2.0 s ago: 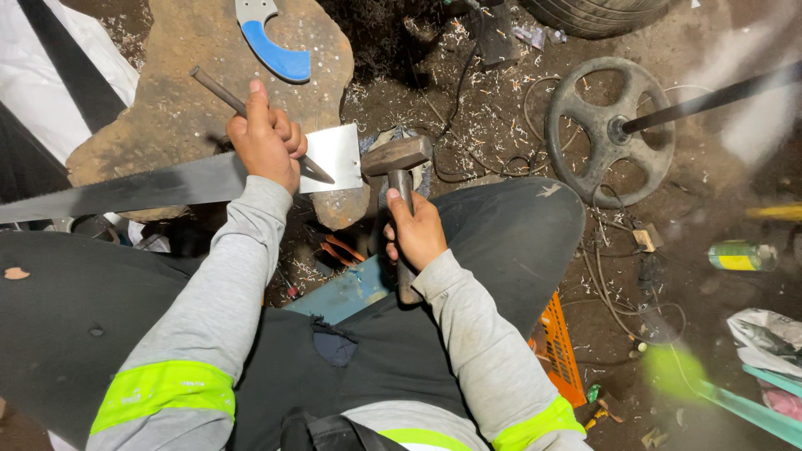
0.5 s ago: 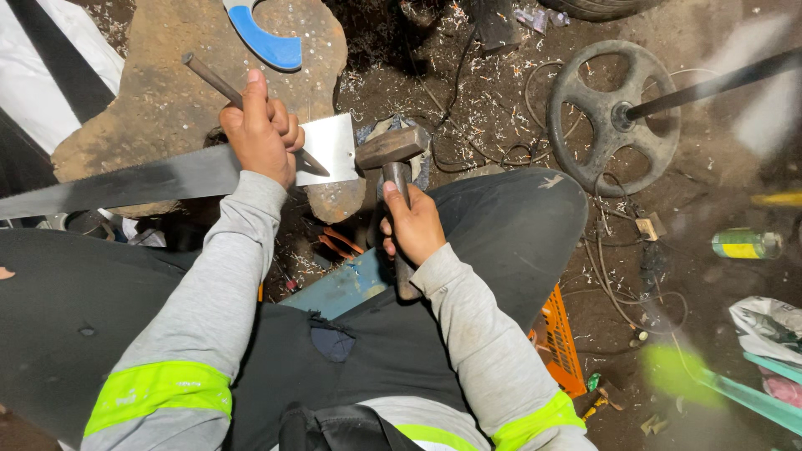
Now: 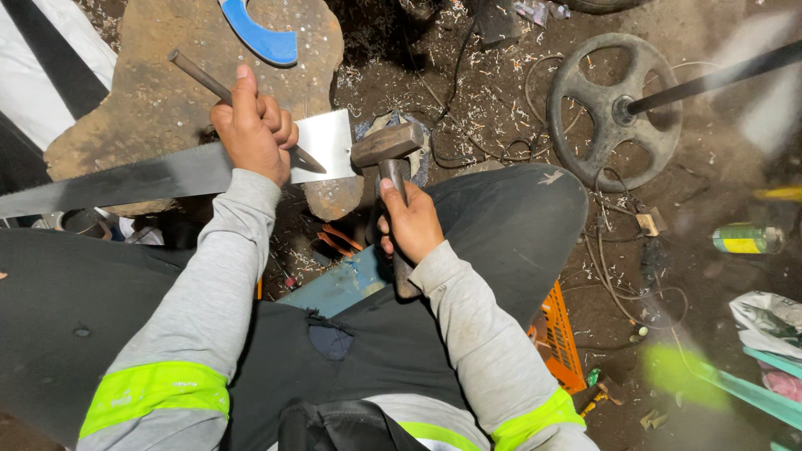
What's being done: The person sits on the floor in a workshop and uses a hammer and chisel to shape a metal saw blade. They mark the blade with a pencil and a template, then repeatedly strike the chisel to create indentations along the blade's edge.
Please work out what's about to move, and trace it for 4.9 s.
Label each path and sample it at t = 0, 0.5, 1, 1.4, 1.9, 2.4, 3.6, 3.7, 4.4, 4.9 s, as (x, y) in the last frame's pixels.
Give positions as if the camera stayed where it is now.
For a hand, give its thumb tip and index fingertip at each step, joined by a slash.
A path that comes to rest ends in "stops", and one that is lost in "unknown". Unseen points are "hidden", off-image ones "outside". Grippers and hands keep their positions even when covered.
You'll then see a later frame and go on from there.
short-handled steel hammer: (392, 170) (390, 169) (391, 170) (390, 170) (390, 170) (392, 173) (395, 168) (405, 167) (414, 156) (458, 142)
pointed steel chisel: (247, 111) (246, 111) (248, 113) (253, 114) (259, 114) (268, 118) (284, 121) (304, 132) (359, 153) (343, 136)
left hand: (239, 68)/(247, 116) (243, 69)/(248, 116) (245, 70)/(252, 116) (257, 73)/(260, 119) (266, 74)/(271, 123) (285, 83)/(291, 133) (301, 91)/(305, 136) (327, 104)/(322, 151) (374, 140)/(374, 148) (369, 137)/(366, 146)
right hand: (384, 180)/(378, 195) (383, 181)/(378, 196) (384, 179)/(379, 196) (383, 180)/(379, 197) (383, 179)/(379, 197) (386, 182)/(382, 200) (391, 179)/(386, 199) (402, 172)/(396, 191) (404, 190)/(438, 183) (460, 216)/(478, 211)

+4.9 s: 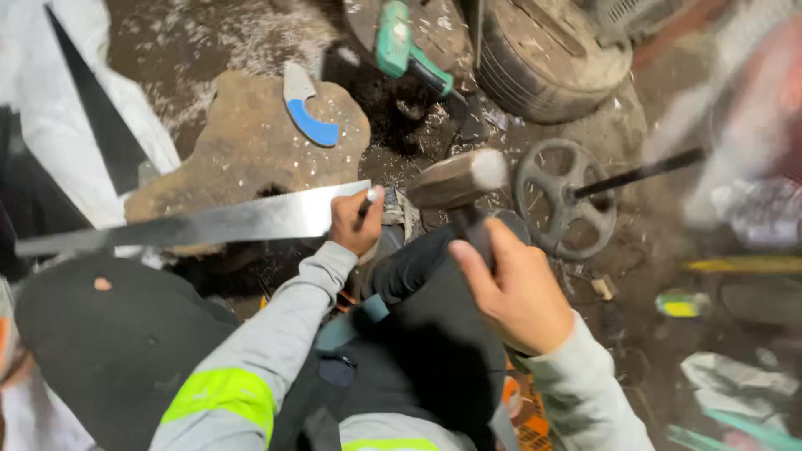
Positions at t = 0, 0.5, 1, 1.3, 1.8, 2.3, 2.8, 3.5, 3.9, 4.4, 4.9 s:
short-handled steel hammer: (466, 215) (444, 299) (435, 282) (441, 216) (443, 206) (405, 224) (404, 240) (401, 225) (360, 241) (393, 213) (328, 203)
pointed steel chisel: (365, 208) (321, 195) (341, 204) (375, 216) (373, 216) (345, 209) (310, 224) (266, 243) (266, 248) (252, 241) (141, 239)
long tapered steel saw blade: (229, 223) (229, 223) (229, 223) (229, 223) (229, 223) (229, 223) (241, 229) (217, 265) (211, 271) (207, 266) (152, 263)
left hand: (387, 210)/(383, 217) (338, 174)/(338, 209) (366, 189)/(358, 219) (388, 209)/(389, 207) (384, 207)/(385, 206) (363, 194)/(361, 221) (291, 250)/(298, 211) (305, 243)/(287, 240) (306, 241)/(283, 243) (301, 241)/(280, 240) (184, 233)/(164, 234)
right hand: (470, 271)/(483, 268) (443, 322)/(447, 335) (430, 306)/(442, 317) (431, 254)/(449, 236) (425, 253)/(437, 246) (393, 251)/(412, 255) (397, 251)/(396, 263) (394, 248)/(408, 253) (359, 254)/(378, 247) (382, 232)/(390, 238) (334, 225)/(348, 209)

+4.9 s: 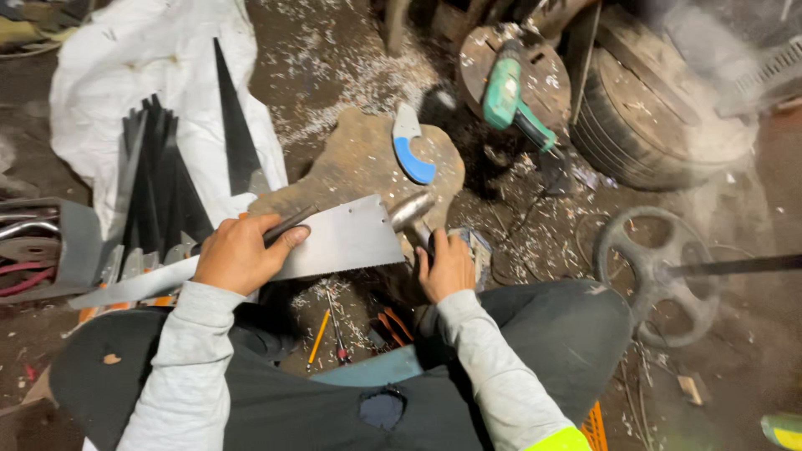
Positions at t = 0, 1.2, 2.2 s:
short-handled steel hammer: (420, 228) (394, 243) hidden
pointed steel chisel: (269, 233) (246, 192) (355, 272)
long tapered steel saw blade: (273, 256) (131, 232) (435, 230)
left hand: (305, 234)/(286, 232) (220, 187)/(249, 238) (405, 247)/(400, 252)
right hand: (421, 250)/(437, 237) (387, 288)/(397, 253) (493, 320)/(493, 293)

